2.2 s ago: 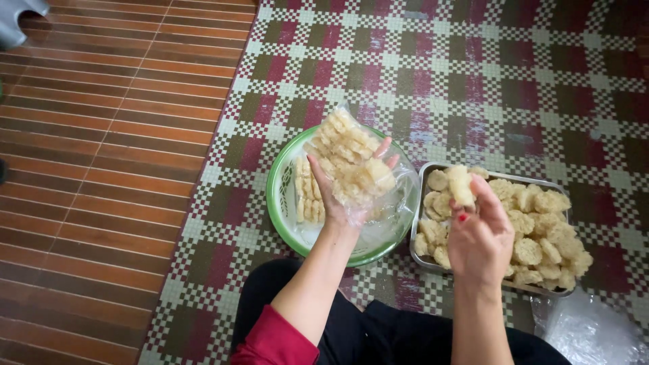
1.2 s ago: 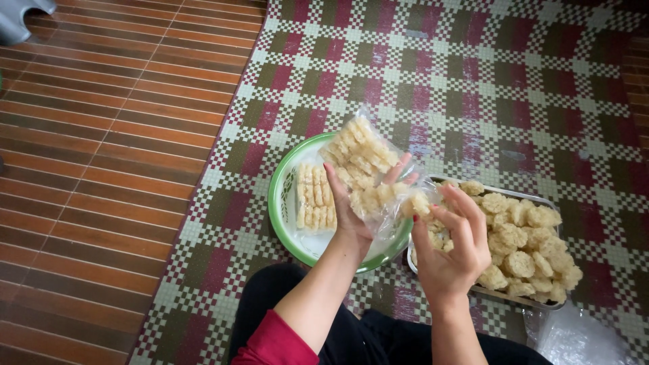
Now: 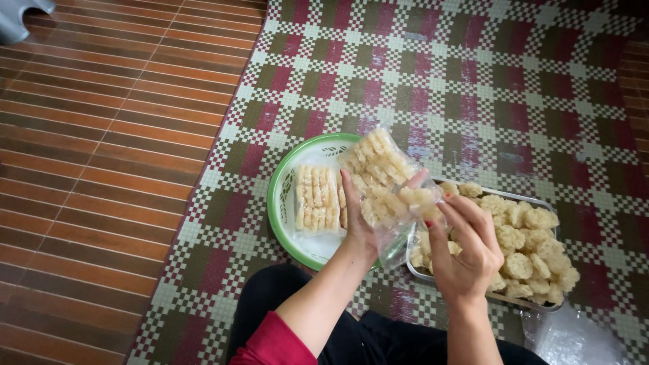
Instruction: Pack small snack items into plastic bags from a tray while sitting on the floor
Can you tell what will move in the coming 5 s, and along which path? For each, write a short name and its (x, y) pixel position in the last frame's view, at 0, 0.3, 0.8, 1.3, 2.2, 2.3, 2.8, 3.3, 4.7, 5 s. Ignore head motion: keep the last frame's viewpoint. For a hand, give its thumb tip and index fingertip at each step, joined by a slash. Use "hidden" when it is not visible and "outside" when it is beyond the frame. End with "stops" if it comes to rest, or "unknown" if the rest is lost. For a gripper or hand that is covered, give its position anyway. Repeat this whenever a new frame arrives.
clear plastic bag full of rice crackers: (387, 182) (390, 184) (396, 192) (408, 213) outside outside outside outside outside outside
left hand: (339, 172)/(388, 155) (341, 169)/(394, 158) (345, 173)/(396, 167) (365, 199)/(410, 189) outside outside outside/(311, 361) outside outside outside
right hand: (432, 222)/(439, 205) (428, 214)/(437, 202) (454, 206)/(454, 189) (469, 210)/(452, 219) outside outside outside outside (315, 338)/(302, 315) outside/(267, 326)

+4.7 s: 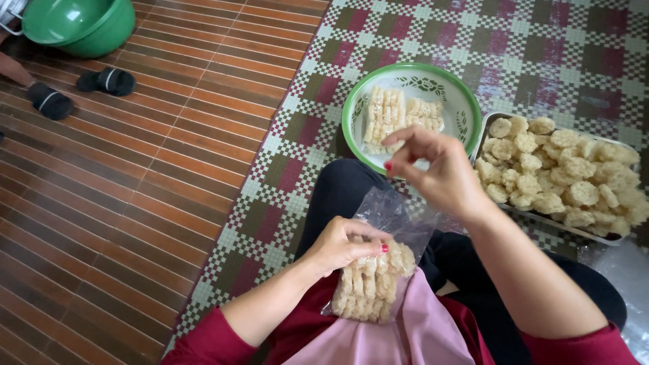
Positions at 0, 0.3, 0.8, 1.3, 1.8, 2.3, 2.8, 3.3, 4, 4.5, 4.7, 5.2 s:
clear plastic bag full of rice crackers: (373, 269) (373, 271) (362, 260) (354, 211) (360, 191) (373, 188) (376, 187) (375, 191) (371, 200) (368, 203) (369, 209) (380, 224)
left hand: (387, 255)/(387, 239) (385, 253)/(385, 241) (368, 224)/(363, 218) (352, 169)/(348, 166) (350, 146)/(348, 147) (373, 136)/(374, 129) (373, 125)/(377, 113) (372, 138)/(366, 129) (379, 153)/(368, 159) (362, 156)/(354, 158) (363, 162)/(354, 156) (376, 179)/(377, 168)
right hand: (389, 169)/(381, 145) (374, 195)/(353, 159) (388, 234)/(383, 218) (370, 159)/(370, 163) (406, 134)/(408, 133) (385, 144)/(384, 137) (399, 133)/(397, 134) (397, 138)/(395, 137) (383, 136)/(371, 148) (368, 228)/(369, 184) (372, 239)/(371, 188) (382, 257)/(382, 201)

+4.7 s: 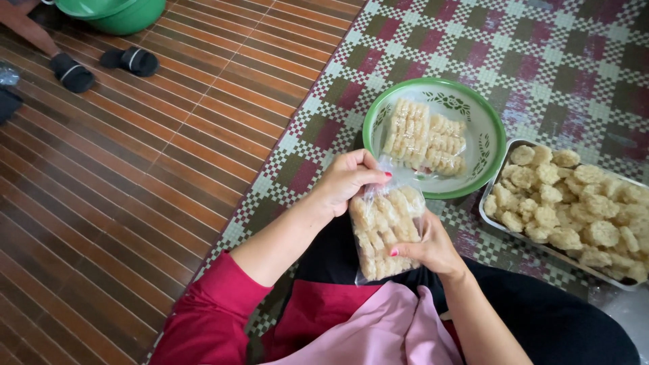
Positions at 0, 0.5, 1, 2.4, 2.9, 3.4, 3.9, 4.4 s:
clear plastic bag full of rice crackers: (387, 227) (397, 246) (410, 247) (456, 168) (448, 141) (441, 148) (440, 147) (454, 147)
left hand: (388, 177)/(380, 170) (401, 199)/(402, 187) (392, 186)/(414, 202) (439, 114)/(404, 115) (450, 160)/(451, 97) (430, 176)/(459, 121) (433, 177)/(464, 126) (439, 179)/(451, 114)
right hand: (385, 259)/(390, 204) (395, 279)/(401, 220) (412, 262)/(422, 215) (464, 157)/(470, 153) (455, 130)/(459, 127) (447, 137)/(453, 134) (479, 160)/(499, 141) (559, 282)/(582, 262)

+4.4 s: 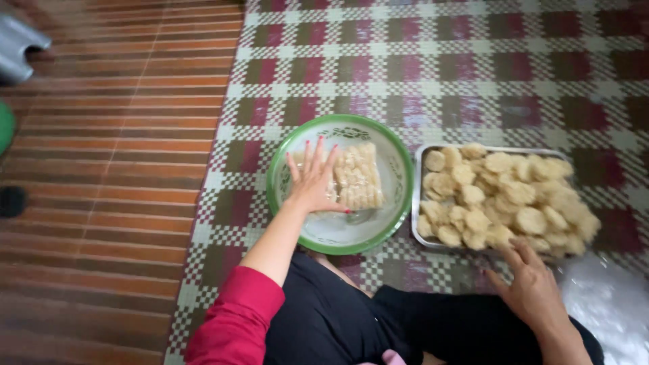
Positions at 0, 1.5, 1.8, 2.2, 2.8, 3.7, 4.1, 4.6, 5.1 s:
thin clear plastic bag: hidden outside outside (579, 268) (444, 156) (431, 175) (418, 181) (427, 189) (425, 185)
left hand: (349, 214)/(334, 144) (377, 223)/(369, 187) (378, 222)/(371, 191) (458, 219)/(449, 183) (428, 172)/(404, 182) (430, 188)/(428, 171) (407, 152)/(397, 170) (412, 176)/(416, 169) (420, 187)/(418, 168)
right hand: (490, 274)/(501, 246) outside outside (634, 283)/(624, 246) (405, 195)/(423, 172) (447, 173)/(446, 158) (428, 189)/(432, 178) (436, 179)/(431, 162) (439, 180)/(439, 164)

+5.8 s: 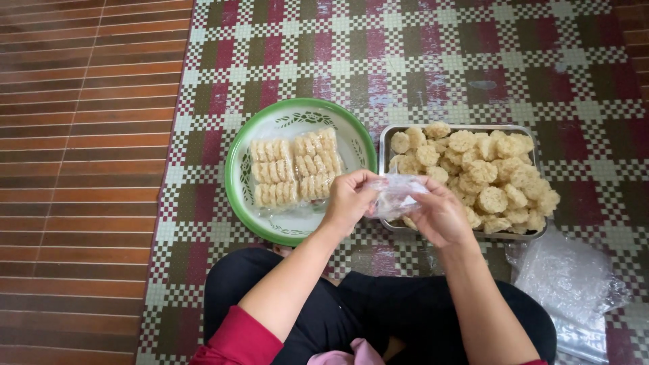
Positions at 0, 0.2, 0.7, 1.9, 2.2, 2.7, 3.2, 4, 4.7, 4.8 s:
thin clear plastic bag: (396, 196) (398, 197) (405, 178) (374, 161) (376, 164) (380, 164) (397, 161) (407, 181) (403, 185) (402, 187)
round rice cracker: hidden hidden hidden hidden hidden (454, 172) (430, 174) (385, 176) (380, 181) (378, 183)
left hand: (377, 189)/(384, 180) (380, 180)/(378, 176) (386, 188)/(397, 183) (346, 177)/(358, 148) (351, 179)/(362, 151) (356, 180)/(369, 153) (381, 186)/(397, 172) (403, 185)/(393, 175) (406, 195)/(387, 162) (407, 195)/(389, 161)
right hand: (413, 193)/(411, 180) (430, 184)/(411, 165) (415, 192)/(425, 178) (511, 175)/(516, 174) (475, 179)/(498, 186) (458, 173)/(465, 158) (395, 189)/(401, 178) (393, 189)/(398, 189) stops

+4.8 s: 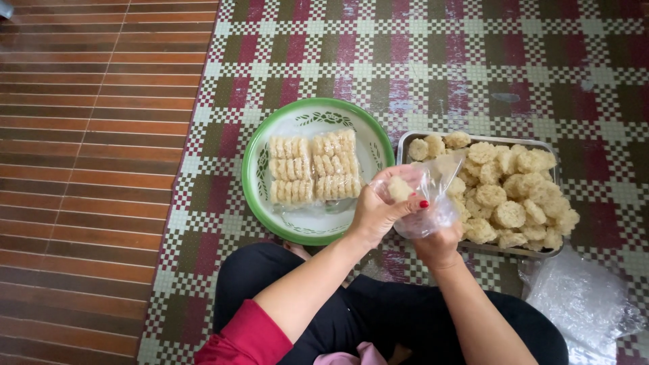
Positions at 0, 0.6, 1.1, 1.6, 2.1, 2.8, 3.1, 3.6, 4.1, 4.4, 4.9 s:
thin clear plastic bag: (424, 195) (423, 195) (400, 187) (394, 178) (394, 174) (414, 186) (417, 190) (408, 188) (402, 183) (399, 178) (394, 176)
round rice cracker: (400, 189) (394, 190) (385, 189) (377, 188) (374, 185) (383, 183) (387, 189) (378, 183) (382, 194) (377, 190) (371, 187)
round rice cracker: hidden hidden hidden (516, 212) (491, 191) (409, 185) (401, 185) (389, 177) (390, 189) (384, 183) (378, 179)
round rice cracker: hidden hidden hidden hidden hidden hidden hidden hidden (508, 198) (493, 196) (488, 174)
left hand: (430, 203)/(412, 167) (428, 201)/(413, 166) (400, 169)/(391, 162) (385, 160)/(379, 160) (370, 160)/(381, 156) (404, 182)/(398, 163) (416, 189)/(408, 165) (404, 181)/(399, 173) (387, 175)/(387, 172) (381, 166)/(383, 159) (374, 161)/(381, 153)
right hand: (410, 197)/(416, 201) (396, 198)/(409, 205) (414, 208)/(412, 204) (516, 227)/(524, 202) (500, 195)/(511, 192) (427, 199)/(425, 204) (411, 194)/(417, 195) (401, 204)/(409, 215) (429, 208)/(420, 207) (495, 207)/(501, 193) (485, 188)/(497, 176)

